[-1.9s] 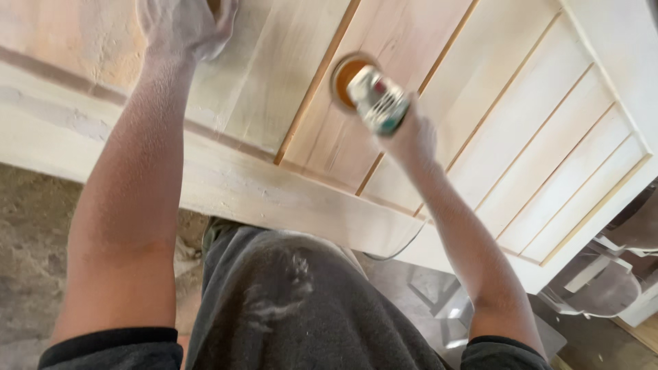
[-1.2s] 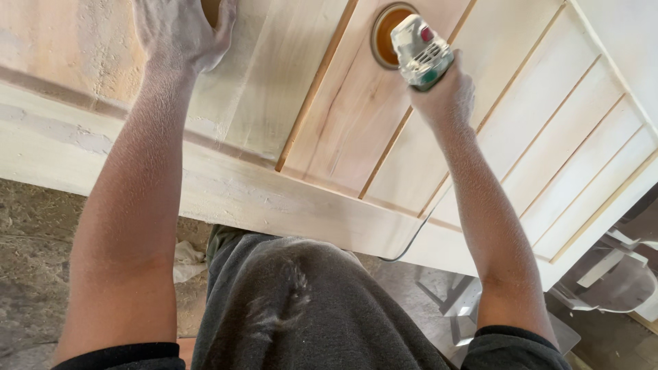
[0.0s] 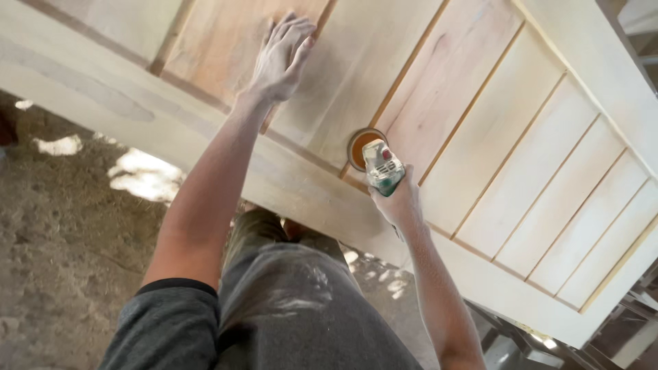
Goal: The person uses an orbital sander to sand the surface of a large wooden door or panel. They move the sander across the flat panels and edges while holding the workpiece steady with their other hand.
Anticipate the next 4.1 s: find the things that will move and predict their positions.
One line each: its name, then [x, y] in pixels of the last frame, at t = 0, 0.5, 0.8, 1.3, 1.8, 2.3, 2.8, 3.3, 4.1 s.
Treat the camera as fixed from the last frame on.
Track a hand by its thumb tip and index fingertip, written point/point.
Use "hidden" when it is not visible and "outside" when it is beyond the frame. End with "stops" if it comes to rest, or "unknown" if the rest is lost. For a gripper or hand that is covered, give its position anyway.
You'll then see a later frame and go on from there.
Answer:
green and white power sander with orange disc: [382, 168] [352, 122] [330, 131] [283, 118] [302, 135] [313, 135] [283, 117] [352, 158] [292, 121]
left hand: [312, 34]/[311, 16] [276, 152]/[284, 148] [324, 167]/[325, 167] [282, 132]/[291, 141] [315, 146]/[323, 153] [329, 147]/[335, 150] [300, 127]/[315, 133] [367, 171]/[366, 173] [306, 134]/[319, 133]
right hand: [371, 183]/[400, 164] [344, 150]/[369, 124] [322, 156]/[343, 128] [282, 132]/[296, 107] [305, 155]/[314, 122] [314, 153]/[326, 122] [289, 139]/[297, 103] [348, 171]/[361, 146] [296, 143]/[301, 107]

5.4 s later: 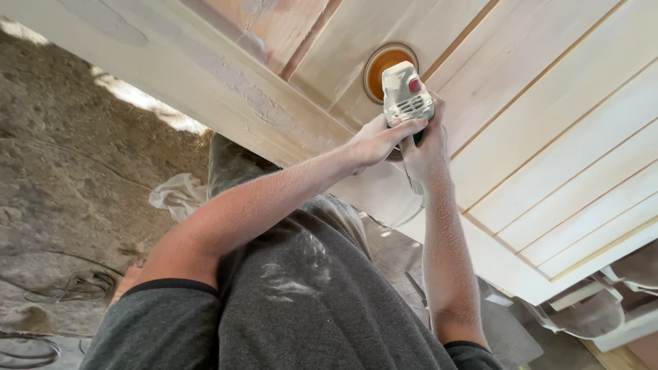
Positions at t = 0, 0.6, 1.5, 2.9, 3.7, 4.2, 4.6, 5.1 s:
green and white power sander with orange disc: [406, 98] [401, 93] [389, 99] [361, 114] [426, 98] [448, 89] [456, 61] [377, 65]
left hand: [418, 123]/[420, 120] [418, 119]/[416, 115] [409, 121]/[409, 116] [379, 133]/[377, 126] [443, 120]/[438, 118] [465, 111]/[443, 105] [470, 82]/[452, 78] [391, 88]/[384, 77]
right hand: [400, 125]/[421, 90] [403, 124]/[425, 79] [388, 127]/[413, 82] [372, 144]/[387, 96] [426, 133]/[462, 90] [436, 121]/[470, 96] [443, 92]/[479, 68] [385, 94]/[409, 67]

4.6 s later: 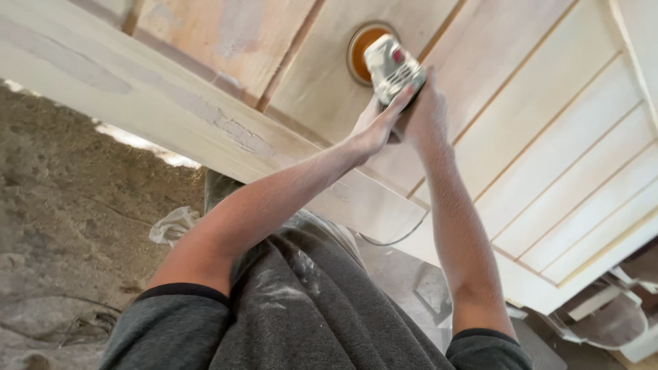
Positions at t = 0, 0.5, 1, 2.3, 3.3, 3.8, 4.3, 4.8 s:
green and white power sander with orange disc: [394, 70] [316, 86] outside outside outside outside outside outside
left hand: [405, 88]/[398, 85] [330, 105]/[331, 94] [380, 12]/[370, 26] outside outside outside outside outside
right hand: [388, 100]/[417, 73] [329, 112]/[346, 83] [373, 28]/[398, 11] outside [430, 31]/[472, 3] outside outside outside

